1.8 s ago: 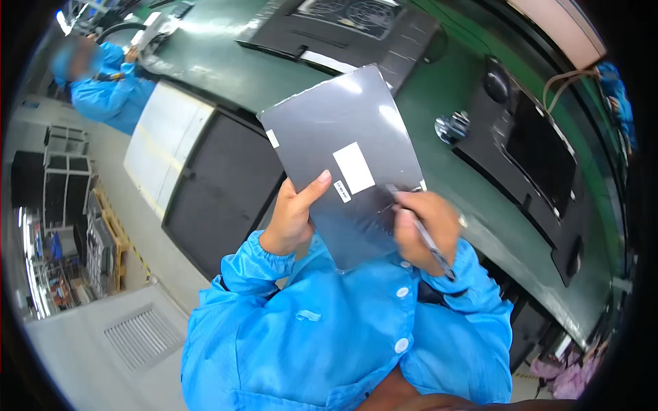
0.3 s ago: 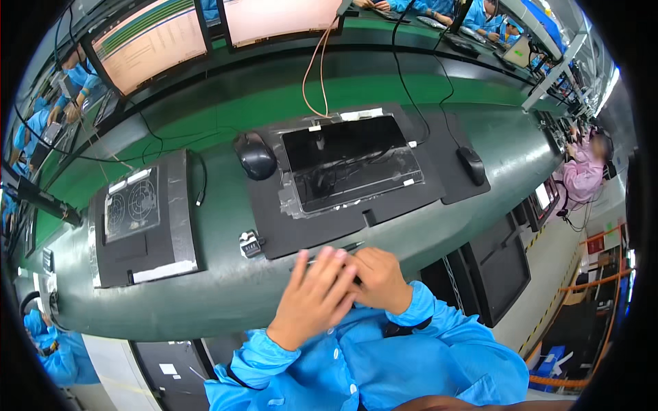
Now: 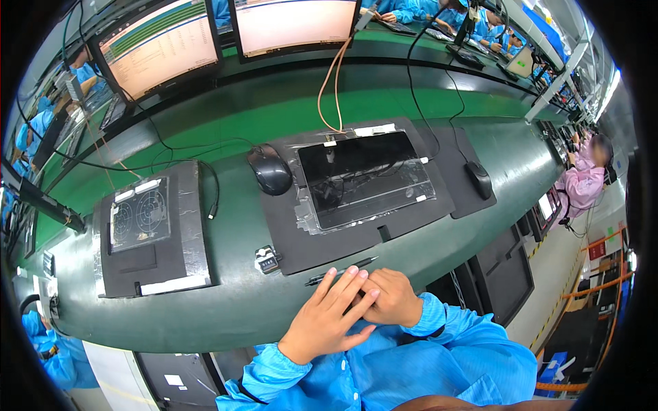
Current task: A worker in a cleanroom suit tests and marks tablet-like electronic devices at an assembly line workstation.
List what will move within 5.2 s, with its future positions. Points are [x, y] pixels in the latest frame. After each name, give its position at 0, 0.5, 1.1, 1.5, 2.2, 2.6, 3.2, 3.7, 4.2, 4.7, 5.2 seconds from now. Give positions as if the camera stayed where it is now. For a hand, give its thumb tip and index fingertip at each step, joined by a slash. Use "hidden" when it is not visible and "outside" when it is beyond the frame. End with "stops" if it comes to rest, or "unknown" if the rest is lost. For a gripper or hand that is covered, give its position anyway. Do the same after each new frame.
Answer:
left hand: [371, 325]/[377, 287] [367, 329]/[372, 286] [363, 323]/[366, 281] [369, 319]/[376, 289] [368, 329]/[374, 281] [374, 337]/[373, 279] [372, 346]/[371, 278] [371, 330]/[372, 278] [369, 331]/[370, 279] [369, 324]/[374, 286] [366, 322]/[371, 281]
right hand: [355, 293]/[358, 284] [352, 295]/[358, 284] [354, 299]/[363, 293] [356, 287]/[361, 287] [353, 287]/[358, 282] [353, 287]/[357, 280] [353, 285]/[358, 280] [353, 285]/[357, 281] [352, 286]/[359, 282] [368, 283]/[373, 272] [354, 290]/[353, 281]

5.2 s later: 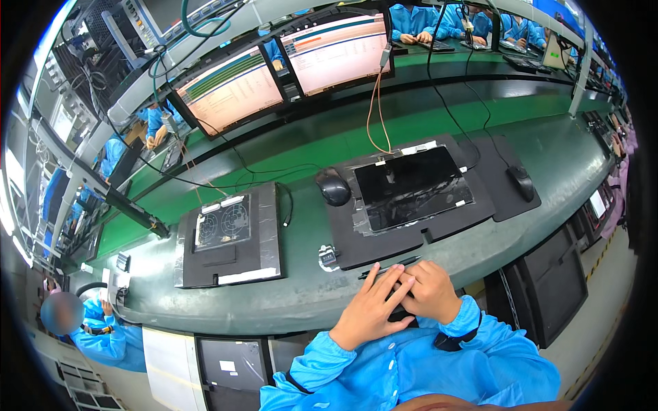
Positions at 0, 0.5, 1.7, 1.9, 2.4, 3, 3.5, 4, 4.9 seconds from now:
grey tablet in plastic film with white labels: [412, 187] [412, 187] [418, 185] [423, 187] [270, 267] [276, 316] [279, 319] [231, 409] [169, 390]
black pen: [390, 267] [390, 267] hidden hidden [394, 266] [362, 342] [347, 331] [389, 306] [396, 299]
black foam tray: [234, 379] [234, 379] [234, 379] [234, 379] [234, 379] [234, 379] [234, 379] [234, 379] [228, 392]
black USB cable with white plug: [464, 170] [464, 170] [464, 171] [479, 166] [470, 210] stops
left hand: [410, 318]/[413, 276] [412, 319]/[412, 275] [435, 222]/[421, 180] [421, 215]/[426, 179] [256, 310]/[253, 286] [286, 340]/[275, 320] [291, 343]/[283, 320] outside [284, 386]/[254, 384]
right hand: [401, 287]/[399, 278] [400, 288]/[399, 277] [468, 173]/[466, 169] [480, 172]/[481, 162] [413, 270]/[409, 259] [344, 345]/[334, 338] [328, 337]/[321, 333] [376, 307]/[362, 297] [384, 297]/[373, 288]

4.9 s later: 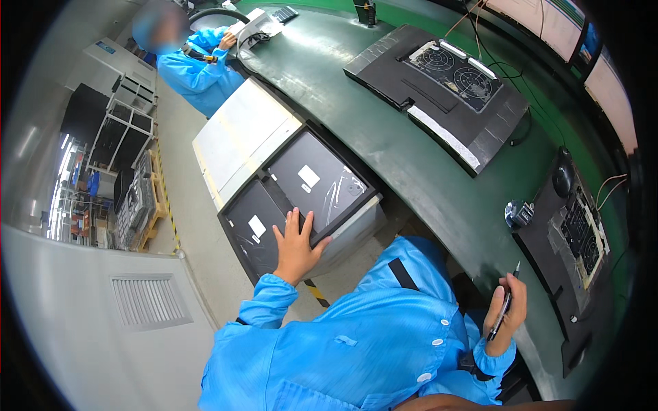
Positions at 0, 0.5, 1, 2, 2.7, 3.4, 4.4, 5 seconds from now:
black pen: [504, 304] [524, 288] [529, 230] [512, 214] [509, 204] stops
black foam tray: [286, 203] [235, 140] [231, 130] stops
left hand: [331, 242]/[309, 213] [262, 140]/[246, 127] [304, 140]/[295, 133] [293, 130]/[289, 128] stops
right hand: [500, 290]/[507, 276] [512, 274]/[528, 258] [508, 226]/[529, 204] [497, 218]/[520, 196] [497, 210]/[519, 194] stops

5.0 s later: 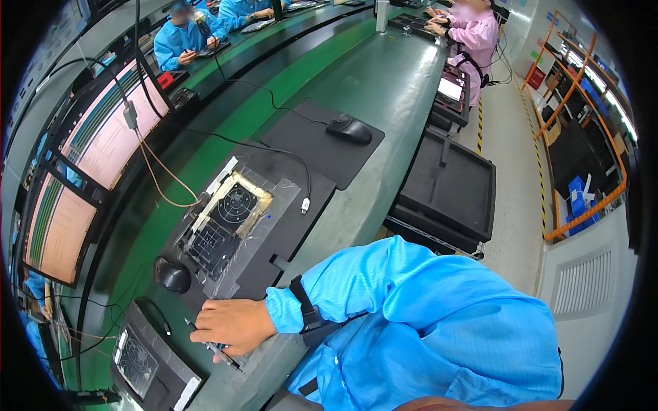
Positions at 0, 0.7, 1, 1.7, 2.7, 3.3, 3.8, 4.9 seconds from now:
black pen: [214, 345] [214, 345] [214, 344] [215, 344] [216, 345] [213, 342] [238, 266] [240, 282]
left hand: outside outside outside outside outside outside outside [265, 398]/[249, 396]
right hand: [221, 361]/[203, 338] [221, 361]/[202, 338] [221, 360]/[202, 338] [222, 358]/[201, 336] [223, 357]/[201, 338] [220, 352]/[196, 335] [236, 276]/[226, 265] [430, 227]/[439, 187]

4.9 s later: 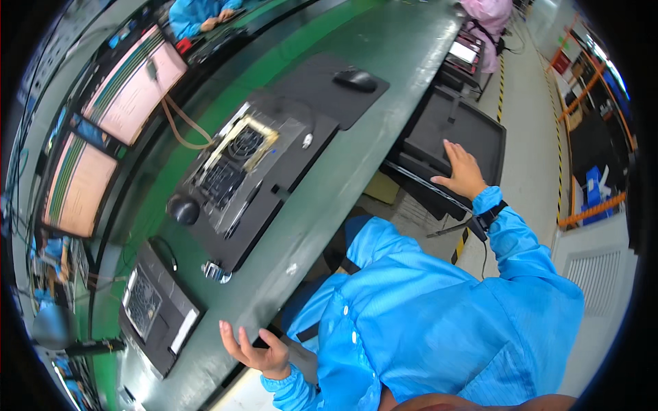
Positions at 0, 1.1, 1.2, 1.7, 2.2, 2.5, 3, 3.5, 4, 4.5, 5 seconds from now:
black foam tray: [455, 139] [163, 305] [167, 375] outside outside outside outside stops
left hand: [256, 333]/[238, 327] [285, 358]/[267, 315] [273, 383]/[269, 353] outside/[314, 408] [263, 369]/[244, 391] [272, 361]/[250, 379] [279, 358]/[276, 360] [220, 312]/[221, 318] [195, 278]/[196, 283] [194, 290]/[197, 295] [188, 297]/[194, 301]
right hand: [436, 180]/[446, 141] [313, 262]/[302, 277] [278, 306]/[265, 325] [281, 311]/[265, 314] [277, 301]/[264, 298] [276, 300]/[264, 295] [278, 299]/[268, 296] [302, 276]/[295, 276] [283, 226]/[282, 224] [285, 239]/[287, 234] [281, 244]/[288, 237]

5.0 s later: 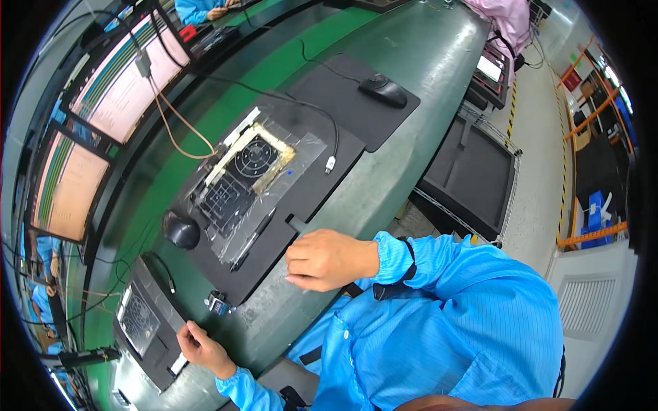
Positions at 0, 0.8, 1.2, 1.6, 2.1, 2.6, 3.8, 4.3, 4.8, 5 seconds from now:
left hand: [188, 323]/[194, 326] [200, 313]/[204, 319] [204, 310]/[206, 316] [188, 323]/[192, 327] [197, 312]/[177, 310] [189, 315]/[174, 313] [191, 309]/[176, 306] stops
right hand: [293, 278]/[302, 272] [299, 279]/[305, 273] [297, 273]/[301, 268] [297, 273]/[301, 268] [299, 292]/[287, 285] [176, 242]/[158, 211] [180, 242]/[165, 225] stops

